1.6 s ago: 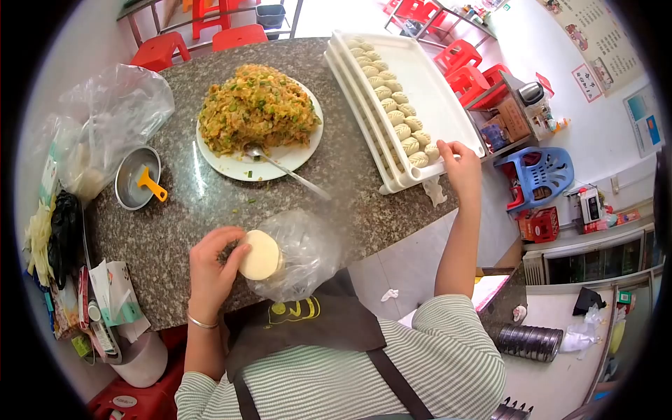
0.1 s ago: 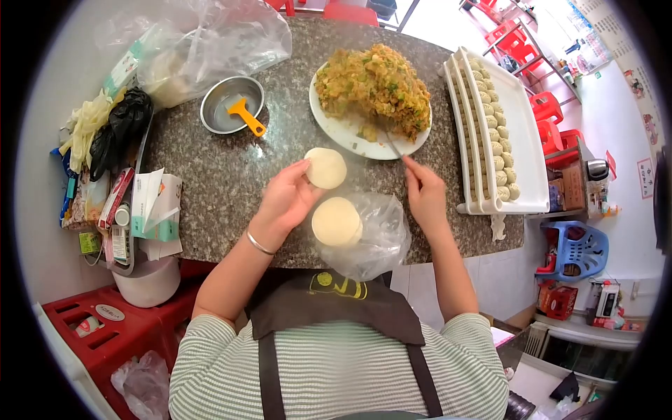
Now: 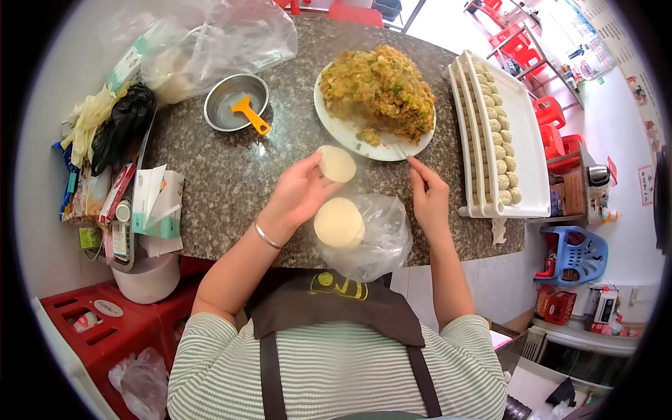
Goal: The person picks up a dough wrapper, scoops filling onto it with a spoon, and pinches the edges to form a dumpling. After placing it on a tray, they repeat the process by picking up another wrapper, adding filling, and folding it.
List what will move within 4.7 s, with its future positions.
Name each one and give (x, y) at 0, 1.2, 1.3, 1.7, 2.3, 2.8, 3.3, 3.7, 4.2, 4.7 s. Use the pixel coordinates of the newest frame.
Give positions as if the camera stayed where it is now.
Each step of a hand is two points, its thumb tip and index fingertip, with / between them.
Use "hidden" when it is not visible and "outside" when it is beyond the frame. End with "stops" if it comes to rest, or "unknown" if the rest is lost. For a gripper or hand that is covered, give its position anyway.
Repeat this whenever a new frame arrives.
metal spoon: (399, 150) (402, 145) (418, 151) (425, 187) stops
round dough wrapper (dumpling): (336, 164) (361, 128) (359, 123) (352, 127) (349, 128) (352, 129) (350, 127) (354, 122) (354, 127) (356, 135)
left hand: (318, 151)/(338, 149) (363, 143)/(362, 115) (357, 135)/(357, 112) (343, 131)/(348, 118) (340, 132)/(345, 118) (347, 135)/(351, 120) (348, 137)/(347, 113) (344, 136)/(344, 116) (346, 135)/(350, 125) (349, 139)/(349, 124)
right hand: (411, 174)/(408, 161) (411, 174)/(414, 157) (424, 176)/(429, 158) (529, 177)/(529, 171) (525, 118)/(515, 114) (508, 83)/(501, 83) (374, 143)/(373, 128) (367, 132)/(367, 124) (368, 132)/(367, 128) (367, 136)/(369, 132)

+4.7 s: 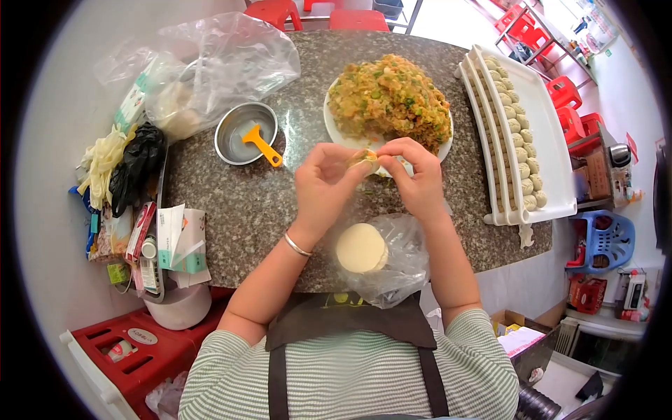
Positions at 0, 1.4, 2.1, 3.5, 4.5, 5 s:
left hand: (362, 166)/(360, 149) (368, 174)/(369, 159) (366, 171)/(363, 159) (365, 168)/(362, 152) (365, 168)/(364, 156) (367, 170)/(368, 162)

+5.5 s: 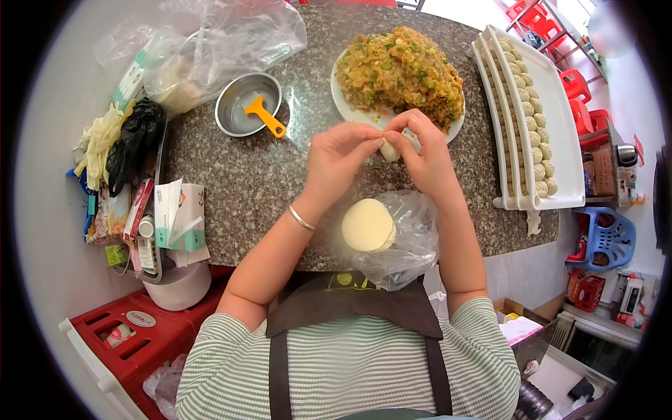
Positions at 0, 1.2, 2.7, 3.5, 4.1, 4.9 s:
metal spoon: (457, 181) (457, 181) (457, 181) (470, 105) (421, 154) (393, 177)
round dough wrapper (dumpling): (390, 148) (384, 139) (554, 189) stops
round dough wrapper (dumpling): (368, 225) (368, 225) (381, 233) (383, 243) (361, 173) (369, 162)
left hand: (375, 144)/(379, 136) (370, 130)/(385, 123) (373, 223)/(373, 206) (371, 237)/(379, 228) (344, 165)/(361, 157) (350, 144)/(370, 138)
right hand: (392, 132)/(394, 131) (394, 125)/(397, 125) (572, 186)/(567, 177) (471, 148)/(468, 130) (442, 179)/(437, 164) (417, 197)/(409, 179)

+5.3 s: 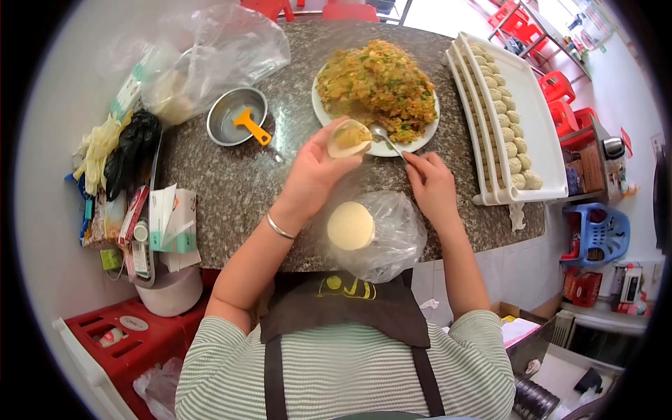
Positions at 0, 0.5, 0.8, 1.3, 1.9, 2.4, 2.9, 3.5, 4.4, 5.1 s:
metal spoon: (392, 145) hidden hidden hidden hidden hidden (368, 130) stops
round dough wrapper (dumpling): (350, 139) (373, 137) (365, 136) (362, 134) (363, 136) (365, 139) (366, 141) (367, 142) (367, 150) (370, 148)
left hand: (352, 148)/(352, 123) (367, 149)/(364, 125) (360, 147)/(362, 133) (355, 144)/(358, 133) (355, 146)/(358, 133) (357, 147)/(360, 137) (356, 146)/(356, 134) (354, 146)/(356, 136) (359, 152)/(357, 134) (359, 148)/(362, 141)
right hand: (410, 170)/(408, 157) (385, 141)/(383, 132) (378, 134)/(374, 130) (374, 136)/(372, 131) (373, 133)/(375, 130) (375, 137)/(375, 134) (374, 137)/(376, 133) (373, 138)/(374, 135) stops

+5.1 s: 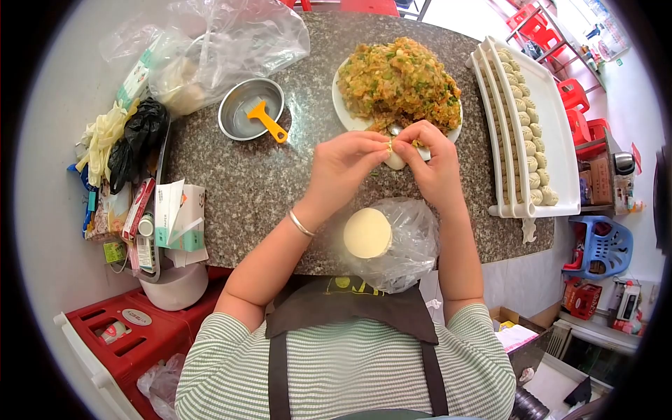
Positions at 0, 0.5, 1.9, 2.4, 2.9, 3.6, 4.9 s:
round dough wrapper (dumpling): (395, 155) (394, 154) (383, 154) (384, 155) (390, 157) (562, 174) (550, 185)
left hand: (384, 155)/(387, 147) (380, 155)/(382, 147) (375, 144)/(378, 140) (374, 145)/(383, 138) (374, 143)/(393, 148) (373, 219)/(375, 212) (360, 233)/(358, 218)
right hand: (396, 147)/(398, 143) (399, 144)/(400, 141) (392, 142)/(395, 142) (392, 141)/(395, 141) (407, 145)/(404, 138) (558, 181)/(565, 166) (382, 223)/(384, 216)

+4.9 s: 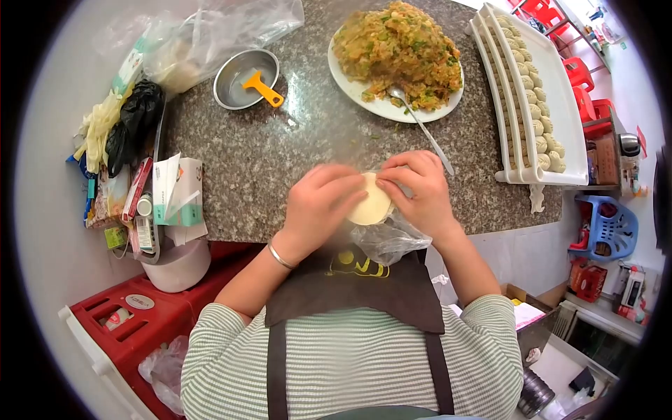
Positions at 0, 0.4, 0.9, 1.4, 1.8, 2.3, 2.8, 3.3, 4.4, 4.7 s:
metal spoon: (421, 125) (421, 125) (421, 125) (421, 125) (419, 123) (397, 110) (393, 133) (409, 116) hidden hidden
round dough wrapper (dumpling): (370, 201) (369, 201) (368, 202) (367, 203) (356, 183) (356, 125) (363, 117) (355, 103) (392, 104) (388, 100)
left hand: (361, 195)/(358, 178) (363, 196)/(359, 181) (361, 196)/(355, 181) (361, 200)/(358, 181) (338, 164)/(342, 163) (341, 117)/(356, 111) (342, 105)/(363, 99) (341, 97)/(355, 86) (382, 112)/(387, 97) (376, 106)/(381, 94)
right hand: (384, 184)/(386, 177) (380, 183)/(383, 177) (380, 183)/(383, 179) (374, 204)/(377, 192) (413, 165)/(418, 144) (421, 128)/(415, 113) (412, 158)/(407, 139) (428, 146)/(424, 129) (403, 101)/(400, 96) (399, 103)/(398, 98)

